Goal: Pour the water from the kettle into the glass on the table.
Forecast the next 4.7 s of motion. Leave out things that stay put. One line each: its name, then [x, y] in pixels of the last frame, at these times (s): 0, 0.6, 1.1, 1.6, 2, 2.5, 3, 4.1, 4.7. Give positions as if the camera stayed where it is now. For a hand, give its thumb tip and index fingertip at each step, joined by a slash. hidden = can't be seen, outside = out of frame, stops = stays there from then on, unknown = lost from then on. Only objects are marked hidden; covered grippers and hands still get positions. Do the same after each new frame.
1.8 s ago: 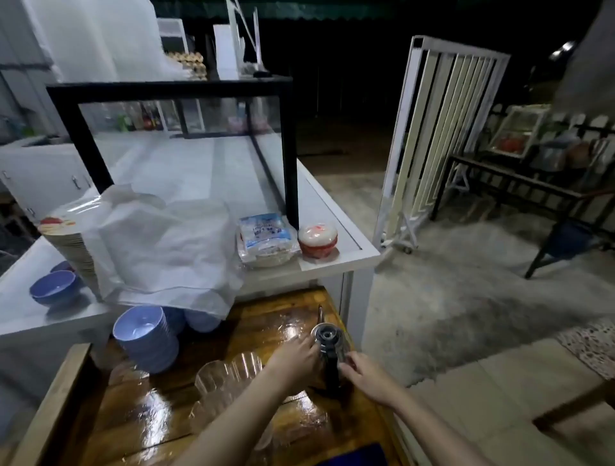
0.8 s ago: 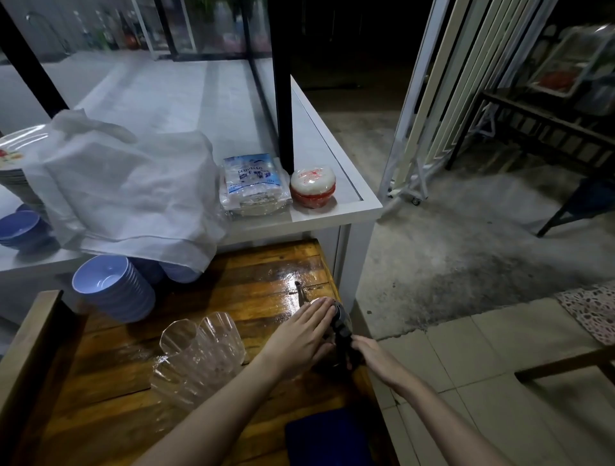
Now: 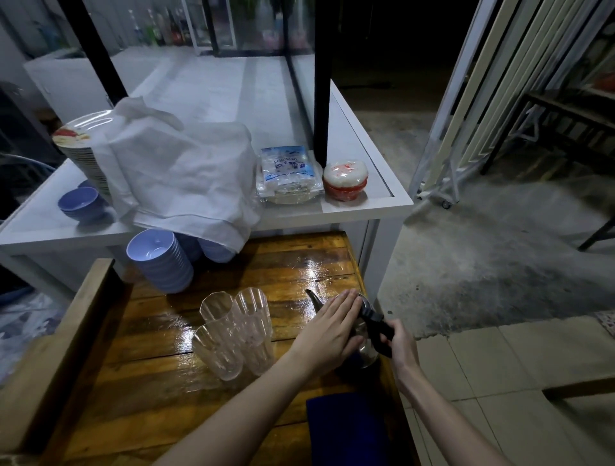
steel kettle with black handle: [363, 336] [341, 333] [329, 339] [329, 334] [328, 330] [326, 323] [325, 318] [326, 318] [332, 328]
left hand: [365, 333]/[360, 292] [336, 336]/[321, 290] [321, 343]/[297, 297] [309, 335]/[291, 293] [310, 333]/[288, 292] [307, 327]/[283, 289] [307, 322]/[281, 284] [307, 323]/[282, 286] [313, 322]/[296, 283]
right hand: [390, 322]/[376, 328] [368, 296]/[353, 310] [346, 288]/[340, 310] [339, 283]/[340, 309] [332, 275]/[341, 303] [326, 268]/[336, 295] [326, 264]/[335, 291] [325, 265]/[334, 291] [341, 273]/[343, 298]

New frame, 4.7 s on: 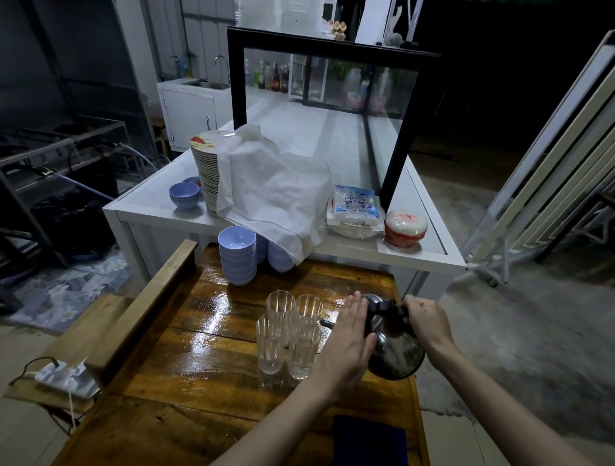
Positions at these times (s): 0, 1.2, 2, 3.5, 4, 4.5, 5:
steel kettle with black handle: [391, 340] [357, 321] [351, 320] [347, 315] [345, 316] [355, 335] [375, 323]
left hand: [375, 330]/[366, 294] [338, 317]/[328, 278] [327, 318]/[317, 280] [321, 314]/[309, 276] [319, 314]/[310, 277] [343, 311]/[342, 277] [364, 304]/[357, 272]
right hand: [404, 298]/[403, 320] [372, 276]/[373, 299] [359, 269]/[363, 295] [349, 262]/[352, 291] [350, 265]/[354, 292] [385, 290]/[380, 310] [397, 281]/[390, 301]

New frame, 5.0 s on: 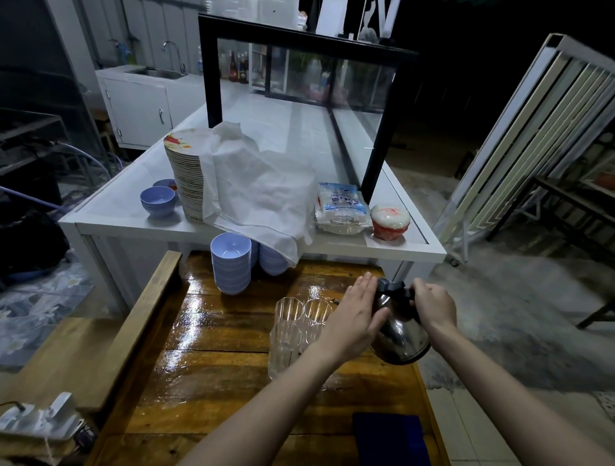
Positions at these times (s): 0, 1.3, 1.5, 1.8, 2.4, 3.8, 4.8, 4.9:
steel kettle with black handle: [398, 324] [392, 297] [391, 296] [390, 295] [388, 291] [390, 303] [359, 285] [358, 283]
left hand: [388, 307]/[374, 275] [375, 300]/[353, 269] [375, 299]/[352, 268] [373, 299]/[350, 268] [371, 297]/[347, 267] [376, 283]/[364, 256] [344, 289]/[316, 261] [344, 289]/[315, 261]
right hand: [414, 281]/[409, 301] [389, 254]/[400, 277] [388, 253]/[398, 276] [386, 252]/[399, 274] [383, 249]/[394, 272] [407, 260]/[407, 279] [348, 241]/[359, 265] [346, 240]/[357, 264]

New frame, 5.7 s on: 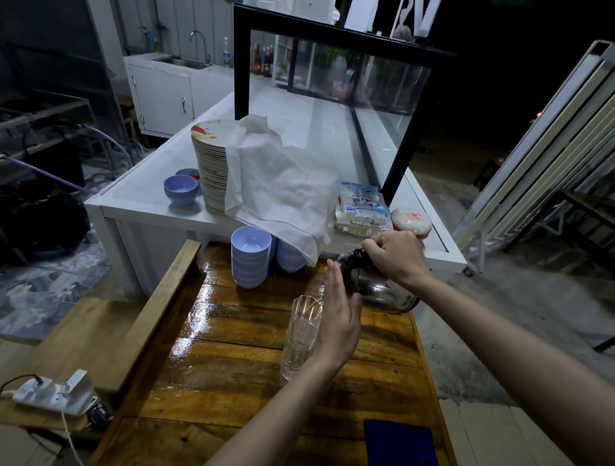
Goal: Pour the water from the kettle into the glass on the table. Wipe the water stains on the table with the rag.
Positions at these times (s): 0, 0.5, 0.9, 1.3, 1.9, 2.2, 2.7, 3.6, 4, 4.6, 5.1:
steel kettle with black handle: [381, 284] [377, 283] [374, 282] [371, 281] [375, 284] [388, 295] [410, 327] [403, 344] [395, 343] stops
blue rag: [400, 444] [400, 444] [400, 444] [400, 444] [400, 444] [400, 444] [400, 444] [400, 444] [400, 444] outside outside
left hand: [358, 291]/[335, 262] [357, 292]/[332, 264] [355, 293]/[328, 265] [351, 294]/[324, 266] [358, 295]/[331, 266] [370, 295]/[355, 262] [412, 311]/[405, 282] [417, 340]/[416, 315] [421, 366]/[419, 333] outside/[334, 451] outside
right hand: [367, 239]/[386, 260] [362, 238]/[378, 260] [356, 237]/[373, 258] [351, 238]/[368, 259] [361, 240]/[376, 261] [392, 251]/[399, 275] [438, 301]/[432, 313] [436, 342]/[422, 348] [430, 370]/[433, 362] outside/[393, 442] outside/[352, 450]

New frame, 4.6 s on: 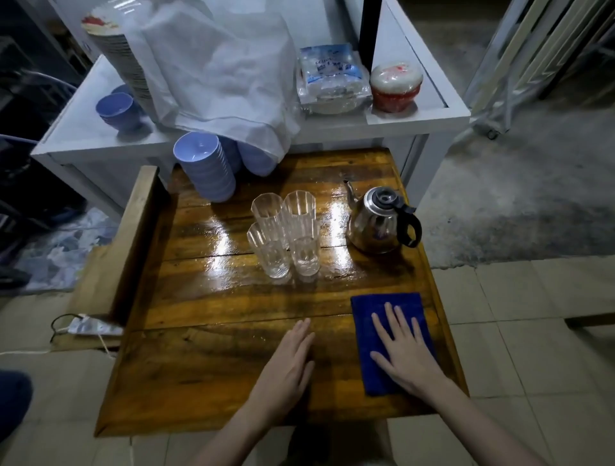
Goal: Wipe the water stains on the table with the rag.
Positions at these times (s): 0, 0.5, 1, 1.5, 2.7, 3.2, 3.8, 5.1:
blue rag: [392, 342] [361, 348] [334, 350] [291, 340] [244, 356] [178, 335] [172, 286] [220, 317]
left hand: [315, 359]/[316, 326] [215, 396]/[198, 365] [182, 354]/[165, 330] [179, 353]/[162, 329] [172, 350]/[159, 328] [158, 350]/[148, 332] [166, 351]/[149, 332] [174, 352]/[164, 327]
right hand: [372, 346]/[378, 309] [331, 356]/[342, 322] [320, 359]/[329, 318] [275, 336]/[295, 302] [251, 379]/[241, 338] [176, 353]/[177, 313] [160, 297]/[169, 265] [218, 321]/[229, 284]

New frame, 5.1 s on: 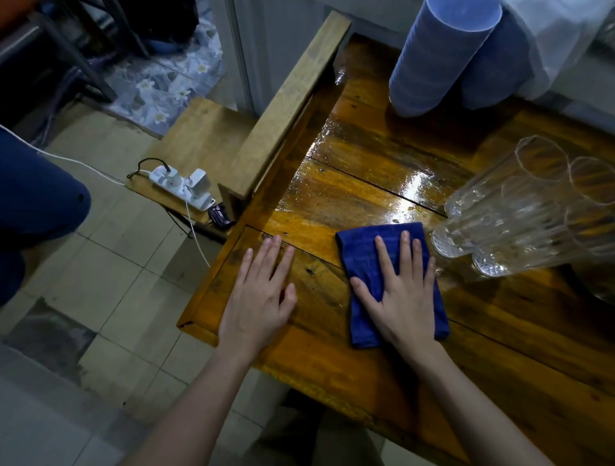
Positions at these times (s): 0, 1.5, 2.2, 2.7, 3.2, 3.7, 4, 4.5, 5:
blue rag: [392, 283] [383, 279] [384, 258] [358, 189] [336, 183] [371, 265] [387, 277] [357, 304] [357, 303]
left hand: [290, 282]/[287, 245] [290, 280]/[280, 243] [290, 281]/[280, 243] [289, 280]/[280, 244] [289, 280]/[280, 244] [286, 279]/[280, 243] [285, 278]/[279, 243] [276, 276]/[278, 253] [277, 275]/[274, 245]
right hand: [357, 275]/[384, 235] [356, 280]/[368, 239] [350, 250]/[372, 214] [328, 185]/[347, 154] [304, 178]/[333, 152] [342, 264]/[360, 225] [350, 270]/[376, 235] [327, 309]/[346, 264] [316, 296]/[352, 262]

